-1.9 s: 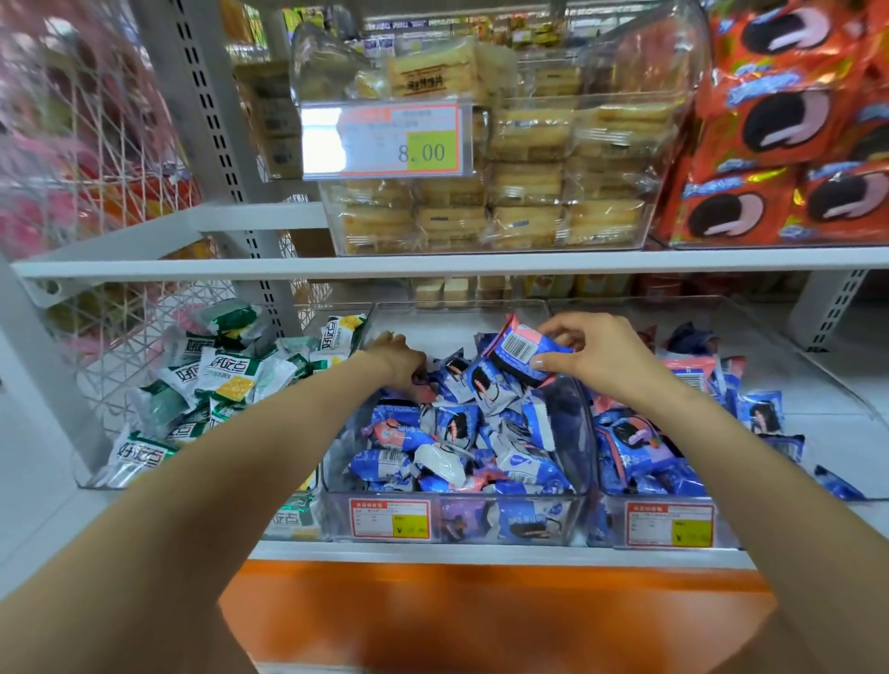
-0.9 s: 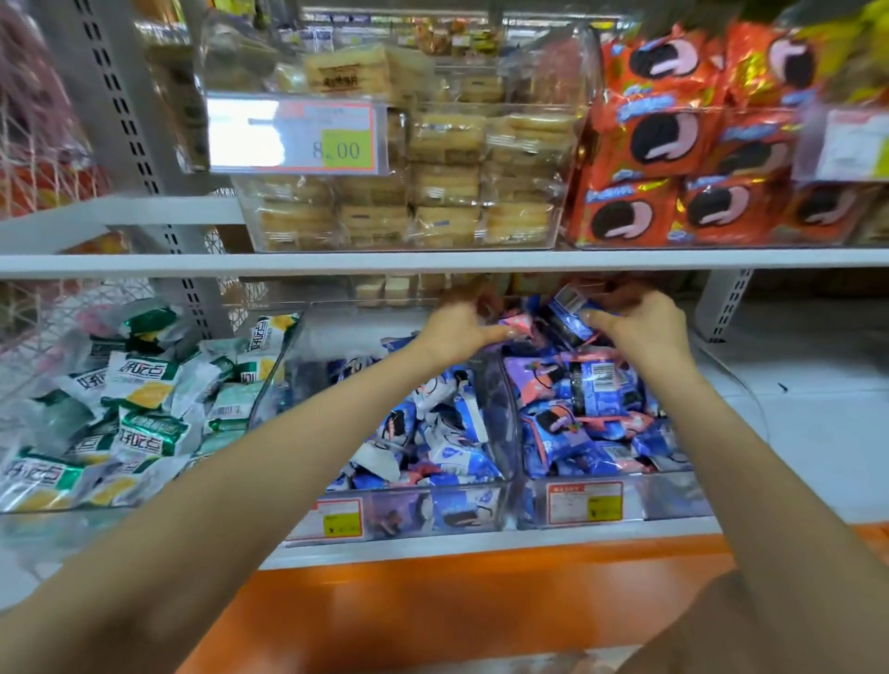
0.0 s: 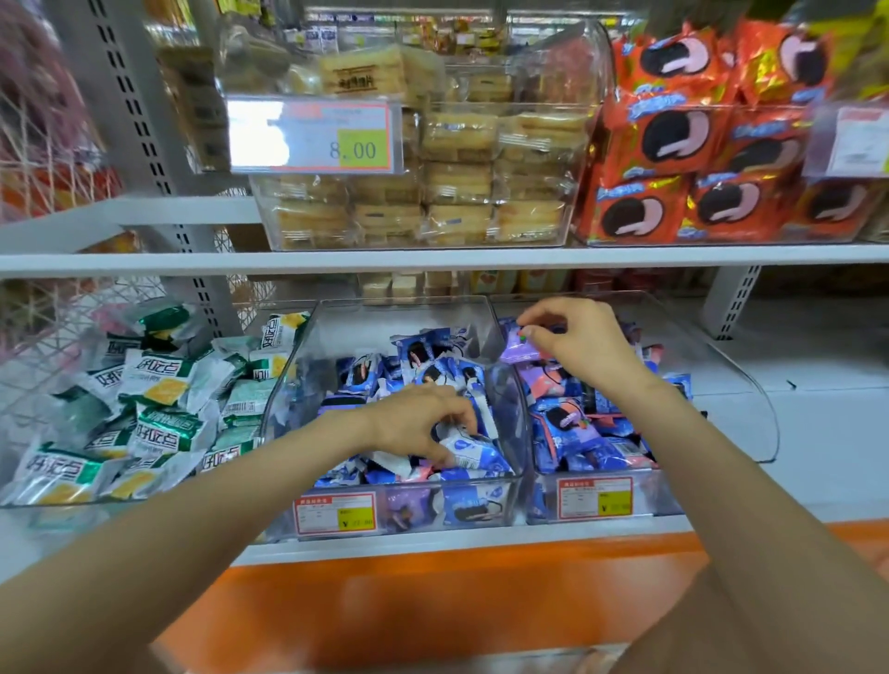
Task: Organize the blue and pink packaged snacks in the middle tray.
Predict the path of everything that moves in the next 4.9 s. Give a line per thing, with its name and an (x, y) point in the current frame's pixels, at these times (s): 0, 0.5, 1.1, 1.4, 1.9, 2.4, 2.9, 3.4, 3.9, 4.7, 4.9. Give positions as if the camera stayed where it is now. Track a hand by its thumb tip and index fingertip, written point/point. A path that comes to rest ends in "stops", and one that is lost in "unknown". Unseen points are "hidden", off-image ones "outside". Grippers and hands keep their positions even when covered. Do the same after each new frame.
blue and pink cookie packet: hidden (449, 458) (449, 414) (444, 376) (480, 341) (477, 350) (567, 323) (650, 410) (652, 409) stops
blue and pink cookie packet: (344, 428) (344, 428) (344, 428) (344, 428) (344, 428) (344, 423) (492, 340) (606, 369) (602, 369) stops
blue and white cookie packet: (390, 463) (390, 463) (390, 463) (390, 463) (392, 363) hidden hidden hidden hidden hidden hidden
purple and pink cookie packet: hidden hidden hidden hidden hidden hidden hidden hidden hidden (455, 382) (488, 352)
left hand: (458, 460)/(473, 426) (421, 404)/(420, 387) (430, 396)/(426, 398) (412, 381)/(410, 366) (387, 371)/(385, 359) (368, 410)/(354, 391) (474, 352)/(480, 324) (579, 378)/(570, 358) (463, 422)/(461, 406) (429, 393)/(435, 373) (400, 443)/(398, 419)
right hand: (526, 326)/(519, 322) (526, 325)/(516, 323) (447, 373)/(449, 356) (440, 383)/(450, 351) (472, 348)/(487, 336) (470, 356)/(485, 334) (554, 320)/(572, 309) (656, 417)/(655, 383) (546, 383)/(547, 383) (441, 407)/(487, 392) (474, 375)/(511, 372)

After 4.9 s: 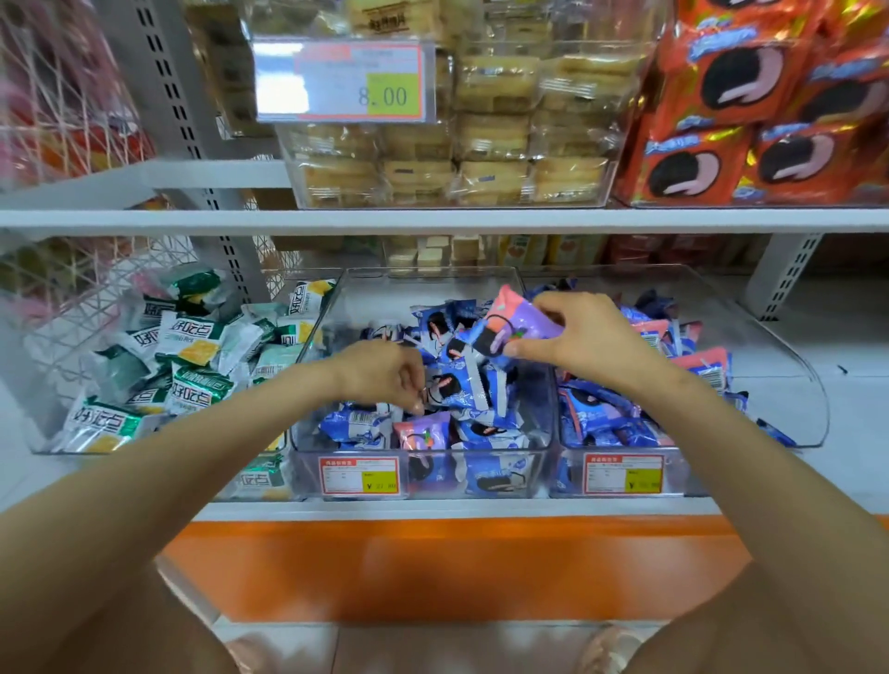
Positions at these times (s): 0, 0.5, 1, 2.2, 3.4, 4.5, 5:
purple and pink cookie packet: (517, 321) (561, 313) (680, 394) hidden hidden hidden hidden
purple and pink cookie packet: (424, 438) (425, 409) (608, 385) hidden (649, 368) (649, 368) hidden
blue and pink cookie packet: hidden hidden hidden hidden (403, 342) (353, 335) (452, 322)
left hand: (423, 411)/(422, 388) (426, 407)/(412, 396) (606, 377)/(591, 350) (475, 369)/(469, 364) (389, 351)/(376, 317) (338, 343)/(325, 328) (367, 452)/(393, 403)
right hand: (501, 344)/(540, 342) (550, 335)/(566, 322) (681, 408)/(685, 375) (601, 353)/(598, 356) (408, 340)/(411, 322) (361, 358)/(359, 331) (442, 329)/(462, 305)

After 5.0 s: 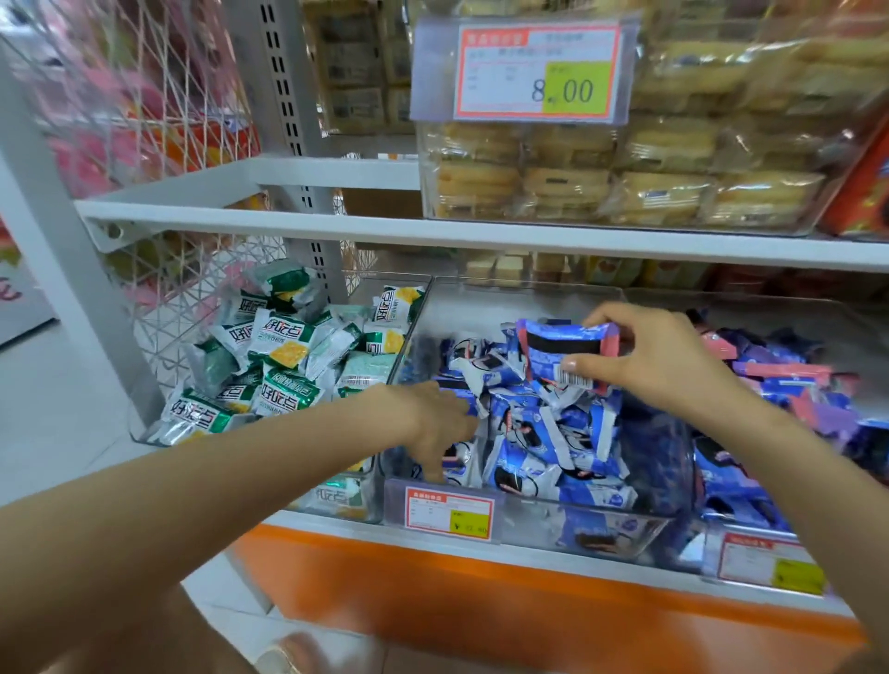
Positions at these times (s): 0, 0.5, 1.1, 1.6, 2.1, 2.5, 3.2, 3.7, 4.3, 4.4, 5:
blue and pink cookie packet: (565, 352) (582, 376) (633, 337) (645, 339) (643, 335) (645, 334) (656, 336) (660, 335) (666, 336) (672, 335) (656, 339)
left hand: (448, 480)/(476, 426) (449, 467)/(467, 422) (557, 465)/(590, 419) (505, 493)/(541, 464) (589, 442)/(603, 393) (518, 425)/(552, 407) (578, 416)/(596, 378) (523, 385)/(525, 376) (567, 430)/(570, 379) (562, 426)/(568, 379) (508, 387)/(504, 334)
right hand: (555, 359)/(578, 333) (574, 382)/(590, 354) (622, 348)/(642, 322) (632, 350)/(654, 323) (632, 335)/(660, 293) (638, 334)/(666, 289) (648, 335)/(680, 296) (652, 335)/(683, 295) (658, 335)/(689, 312) (664, 335)/(695, 316) (647, 338)/(674, 307)

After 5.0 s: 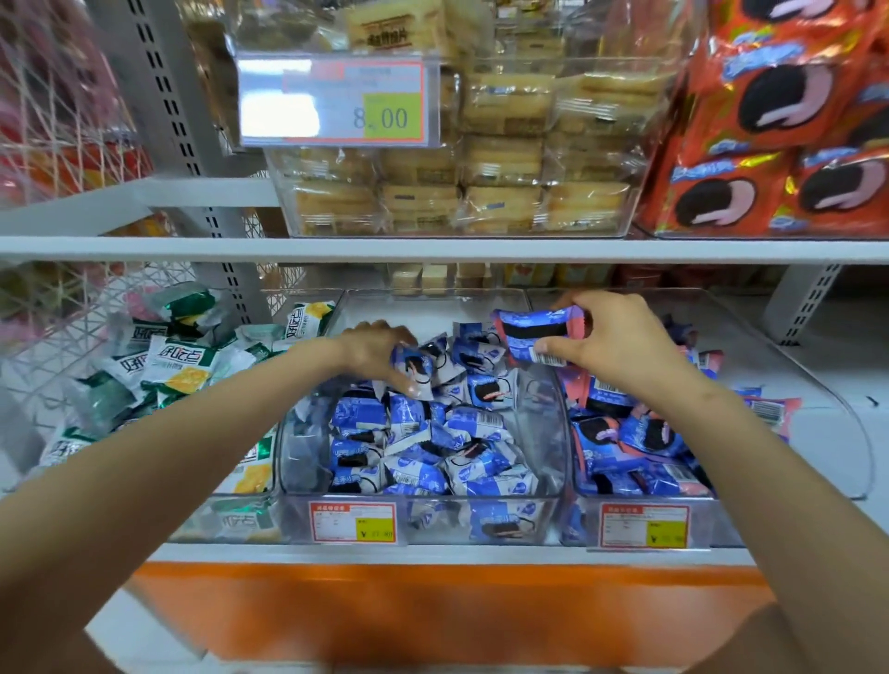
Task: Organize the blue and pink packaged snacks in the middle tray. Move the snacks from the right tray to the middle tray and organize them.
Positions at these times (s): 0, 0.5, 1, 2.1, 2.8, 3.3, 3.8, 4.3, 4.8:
blue and pink cookie packet: (539, 335) (529, 340) (529, 343) (522, 346) (552, 328) (554, 328) (559, 329) (627, 324) (756, 355)
left hand: (420, 393)/(418, 342) (399, 437)/(449, 399) (367, 443)/(376, 395) (417, 368)/(434, 354) (475, 370)/(483, 318) (471, 352)/(466, 326) (405, 310)/(385, 313) (516, 375)/(517, 361) (621, 375)/(596, 318)
right hand: (528, 335)/(554, 304) (520, 341)/(547, 313) (521, 346)/(541, 306) (516, 352)/(531, 320) (540, 330)/(561, 296) (543, 327)/(564, 296) (551, 329)/(573, 297) (623, 319)/(647, 317) (754, 352)/(778, 332)

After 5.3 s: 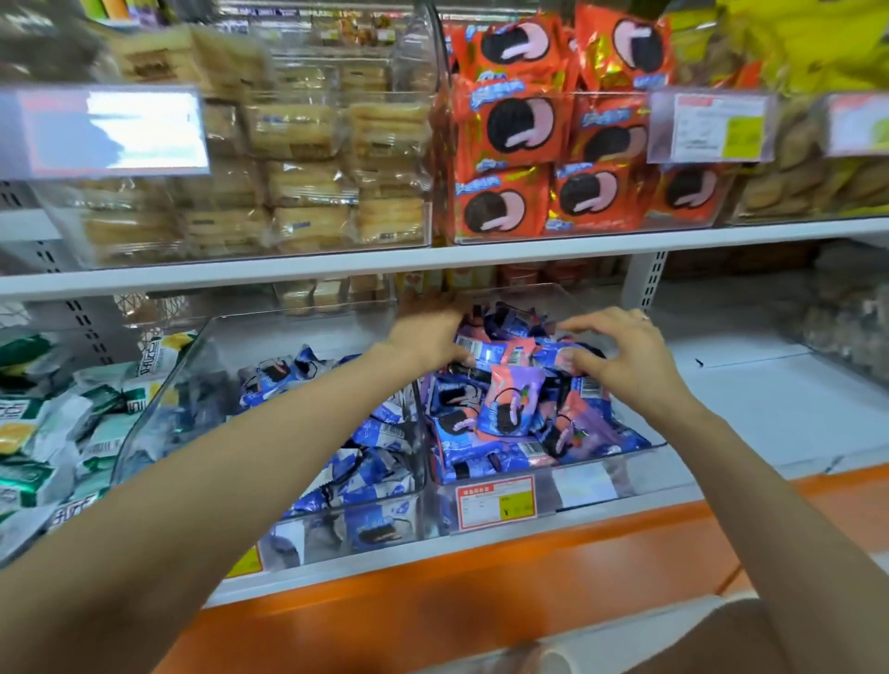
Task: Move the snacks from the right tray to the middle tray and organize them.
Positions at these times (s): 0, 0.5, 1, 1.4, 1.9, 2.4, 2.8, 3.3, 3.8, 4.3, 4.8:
blue and pink cookie packet: hidden hidden (498, 352) (506, 372) (506, 372) (522, 348) (547, 333) (534, 336) (551, 340) hidden hidden
left hand: (475, 359)/(465, 312) (446, 344)/(440, 318) (422, 379)/(423, 357) (419, 381)/(423, 363) (465, 396)/(439, 374) (460, 325)/(460, 274) (457, 315)/(468, 281) (459, 355)/(453, 321) (444, 348)/(426, 329) (437, 372)/(429, 370) (502, 362)/(490, 325)
right hand: (562, 352)/(559, 325) (503, 381)/(526, 365) (486, 362)/(512, 332) (533, 333)/(564, 326) (537, 343)/(540, 330) (520, 340)/(542, 322) (549, 329)/(575, 324) (536, 330)/(548, 298) (558, 322)/(559, 298) (528, 351)/(534, 344) (555, 334)/(565, 317)

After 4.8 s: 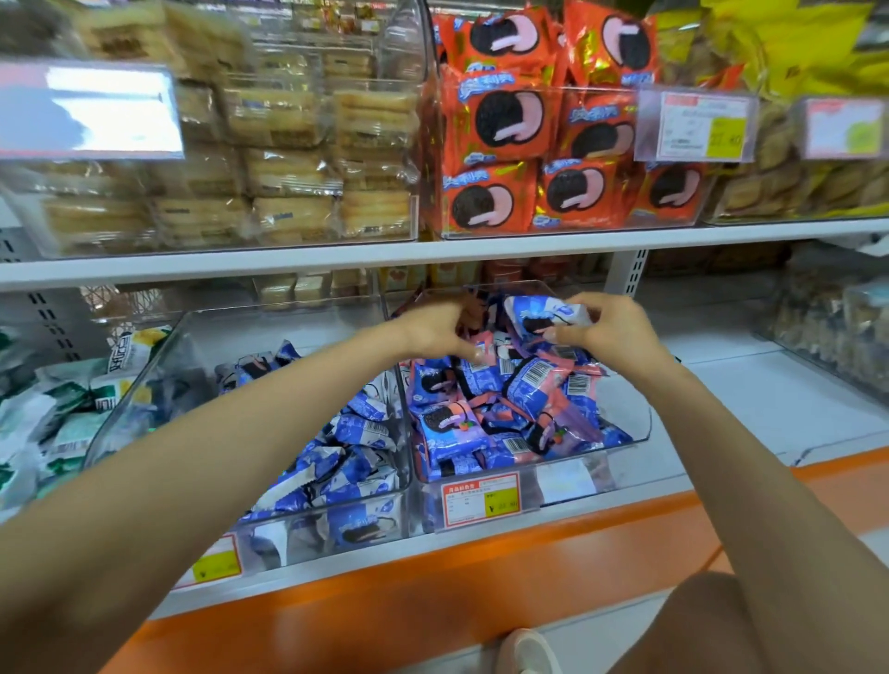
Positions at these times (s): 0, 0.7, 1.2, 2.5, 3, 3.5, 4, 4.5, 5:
blue and white cookie packet: (545, 317) (557, 318) (556, 318) (359, 426) stops
left hand: (488, 359)/(476, 322) (493, 324)/(509, 318) (494, 311)/(493, 309) (380, 398)/(383, 377) (437, 357)/(431, 318) (429, 357)/(421, 321) (490, 307)/(487, 283) (468, 369)/(480, 306) (457, 312)/(450, 283)
right hand: (541, 332)/(550, 314) (552, 324)/(571, 317) (553, 321)/(574, 311) (442, 387)/(446, 374) (544, 307)/(546, 300) (540, 331)/(525, 335) (533, 332)/(523, 335) (515, 341)/(503, 343) (524, 330)/(513, 336)

